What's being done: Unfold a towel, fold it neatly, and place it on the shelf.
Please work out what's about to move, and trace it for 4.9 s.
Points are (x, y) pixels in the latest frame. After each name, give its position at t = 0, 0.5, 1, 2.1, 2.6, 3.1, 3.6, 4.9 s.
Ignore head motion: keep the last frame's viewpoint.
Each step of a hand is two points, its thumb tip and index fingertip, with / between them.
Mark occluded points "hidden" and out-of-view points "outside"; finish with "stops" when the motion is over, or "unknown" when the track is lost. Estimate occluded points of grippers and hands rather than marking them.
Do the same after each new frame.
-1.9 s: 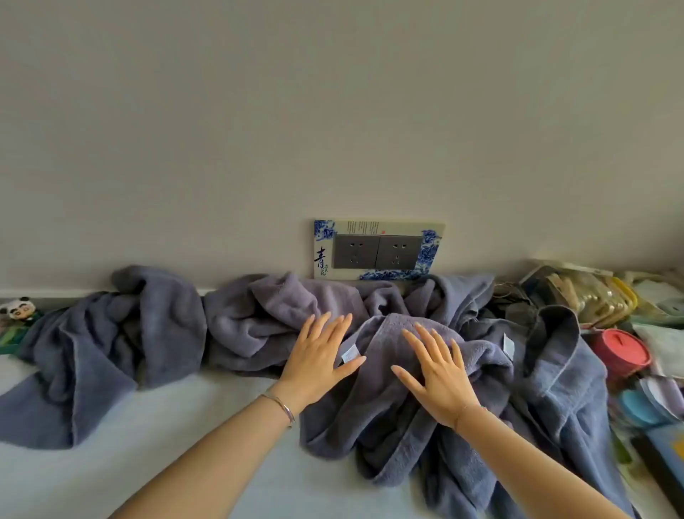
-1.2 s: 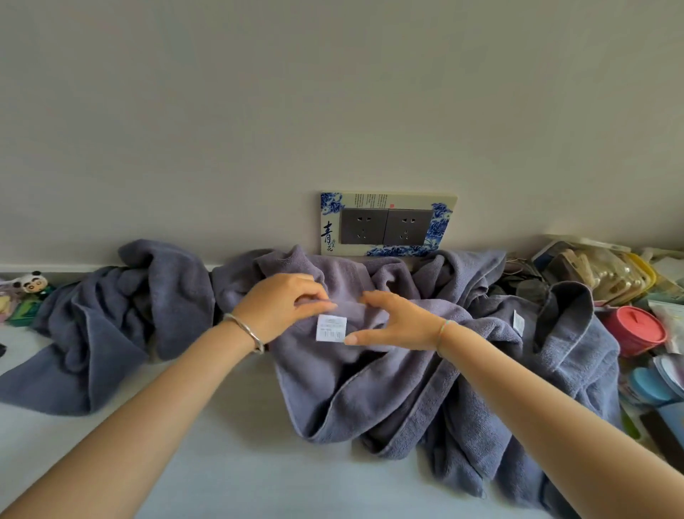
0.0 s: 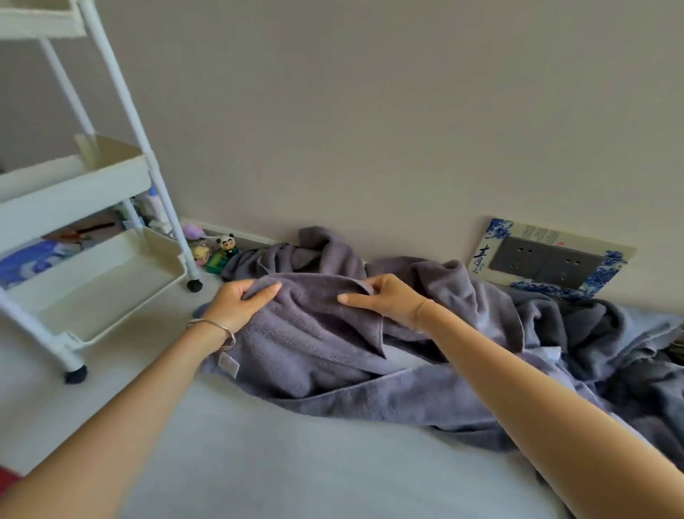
gray-purple towel: (369, 380) (348, 411) (367, 433) (354, 473) (339, 453) (358, 472) (356, 486) outside
left hand: (280, 287)/(276, 302) (338, 370)/(335, 362) (354, 389)/(353, 371) (375, 405)/(361, 406) (506, 463)/(482, 475) (474, 377)/(470, 376) (469, 414)/(463, 421) (512, 412)/(466, 380)
right hand: (338, 302)/(354, 314) (379, 387)/(385, 373) (405, 460)/(434, 474) (448, 515)/outside (509, 454)/(555, 463) (607, 427)/(598, 439) (494, 439)/(511, 453) (643, 495)/(630, 492)

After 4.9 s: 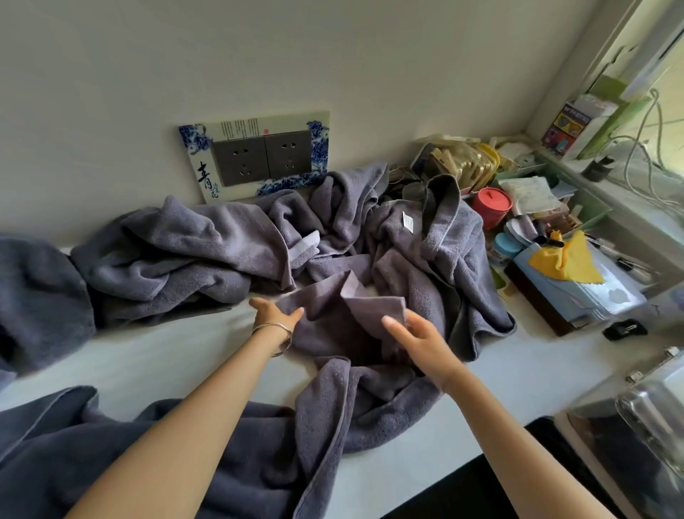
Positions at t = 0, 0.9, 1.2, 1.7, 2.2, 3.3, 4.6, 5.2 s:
gray-purple towel: (294, 428) (400, 318) (409, 328) (431, 341) (549, 362) (448, 321) (352, 331) (271, 387)
left hand: (302, 311)/(259, 307) (436, 196)/(434, 195) (442, 202)/(434, 197) (492, 227)/(488, 241) (589, 176)/(528, 239) (424, 201)/(421, 198) (327, 240)/(320, 243) (168, 336)/(170, 339)
right hand: (383, 321)/(376, 324) (550, 296)/(552, 310) (526, 246)/(524, 249) (536, 244)/(513, 262) outside/(624, 166) (494, 244)/(501, 225) (346, 246)/(340, 227) (265, 302)/(262, 294)

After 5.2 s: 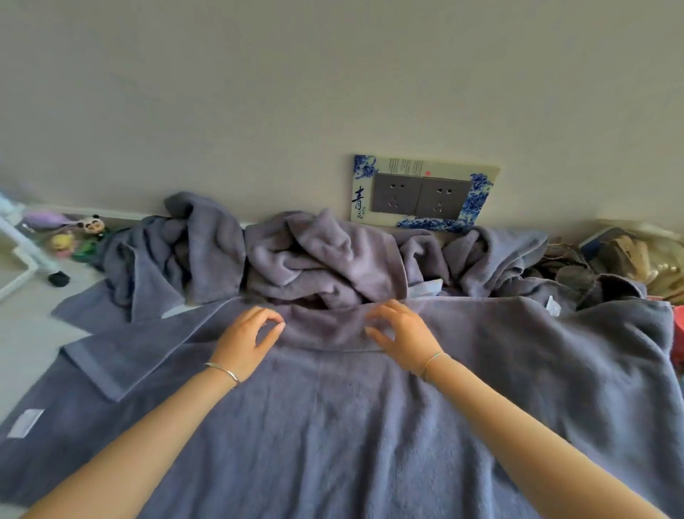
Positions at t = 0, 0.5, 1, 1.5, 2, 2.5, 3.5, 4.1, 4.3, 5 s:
gray-purple towel: (342, 412) (295, 421) (295, 421) (268, 434) (255, 397) (315, 396) (315, 396) (315, 396) (315, 396) (364, 424)
left hand: (282, 324)/(281, 325) (128, 405)/(151, 360) (43, 392)/(58, 376) (16, 402)/(22, 394) outside (56, 369)/(71, 352) (339, 428)/(344, 429) (430, 433)/(423, 392) (459, 445)/(450, 403) (448, 448)/(431, 423)
right hand: (367, 330)/(367, 320) (207, 413)/(223, 379) (80, 409)/(106, 383) (103, 392)/(114, 384) (24, 251)/(36, 264) (83, 315)/(86, 304) (356, 447)/(370, 405) (604, 433)/(627, 403) (635, 404)/(677, 395) (665, 386)/(665, 398)

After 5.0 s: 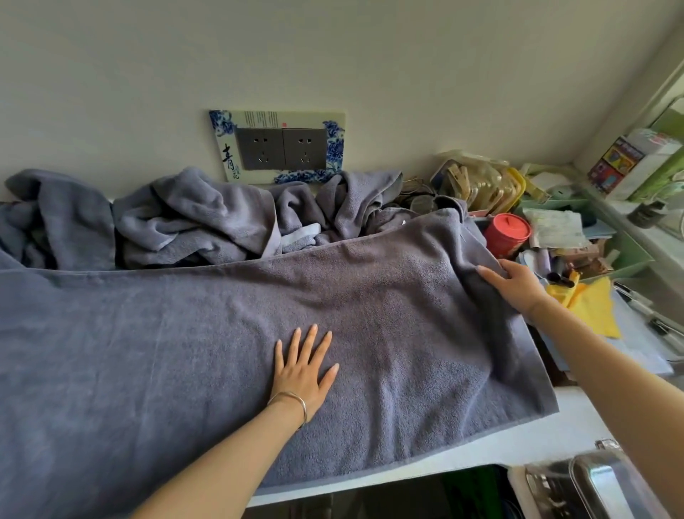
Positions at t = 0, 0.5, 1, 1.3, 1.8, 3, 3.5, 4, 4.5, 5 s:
gray-purple towel: (256, 358) (143, 381) outside (52, 397) (79, 407) (29, 412) outside outside outside outside
left hand: (331, 360)/(322, 348) (258, 345)/(257, 319) outside outside outside outside outside outside outside outside
right hand: (476, 267)/(480, 278) (322, 218)/(302, 199) outside (12, 331)/(19, 318) (104, 355)/(113, 331) (33, 326)/(62, 296) outside outside outside outside

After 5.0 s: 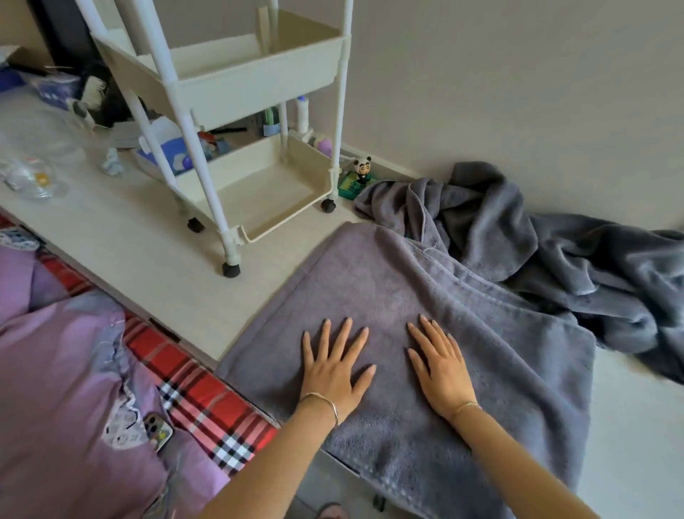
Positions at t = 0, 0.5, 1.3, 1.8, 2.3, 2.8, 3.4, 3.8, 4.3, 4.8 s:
gray-purple towel: (411, 364) (411, 364) (418, 374) (421, 376) (421, 360) (460, 344) (436, 366) (422, 362) (447, 381) (445, 384)
left hand: (368, 374)/(359, 345) (458, 391)/(443, 371) (498, 432)/(480, 376) (515, 392)/(487, 365) (536, 327)/(533, 314) (550, 310)/(550, 297) (492, 297)/(484, 284) (476, 272)/(482, 260) (549, 437)/(538, 412) (570, 455)/(562, 406)
right hand: (410, 347)/(409, 323) (555, 410)/(584, 398) (606, 463)/(564, 439) (635, 469)/(654, 472) (596, 357)/(595, 335) (618, 341)/(632, 331) (621, 385)/(626, 395) (619, 385)/(624, 395) (624, 496)/(610, 497) outside

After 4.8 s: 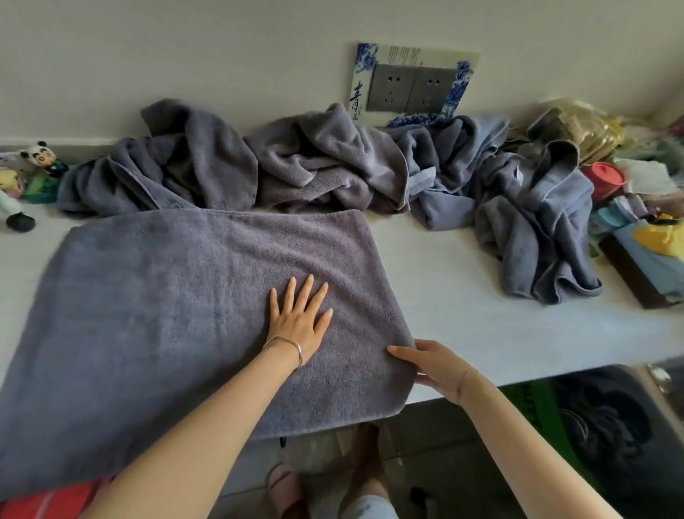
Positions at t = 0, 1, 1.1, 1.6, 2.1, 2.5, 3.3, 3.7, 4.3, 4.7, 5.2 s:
gray-purple towel: (214, 326) (216, 332) (220, 334) (211, 332) (171, 341) (184, 348) (297, 350) (293, 344) (291, 319) (295, 314) (294, 311)
left hand: (329, 311)/(324, 278) (317, 331)/(310, 294) (310, 331)/(303, 294) (243, 318)/(233, 287) (113, 328)/(128, 315) (130, 324)/(147, 325) (296, 329)/(293, 301) (246, 319)/(245, 328) (175, 260)/(178, 265) (177, 254)/(175, 270) (200, 365)/(199, 371)
right hand: (387, 346)/(385, 347) (389, 324)/(402, 318) (387, 322)/(396, 323) (362, 271)/(353, 268) (169, 279)/(160, 271) (236, 279)/(234, 272) (350, 318)/(356, 301) (361, 275)/(374, 278) (365, 232)/(366, 237) (364, 227)/(374, 231) (380, 307)/(389, 318)

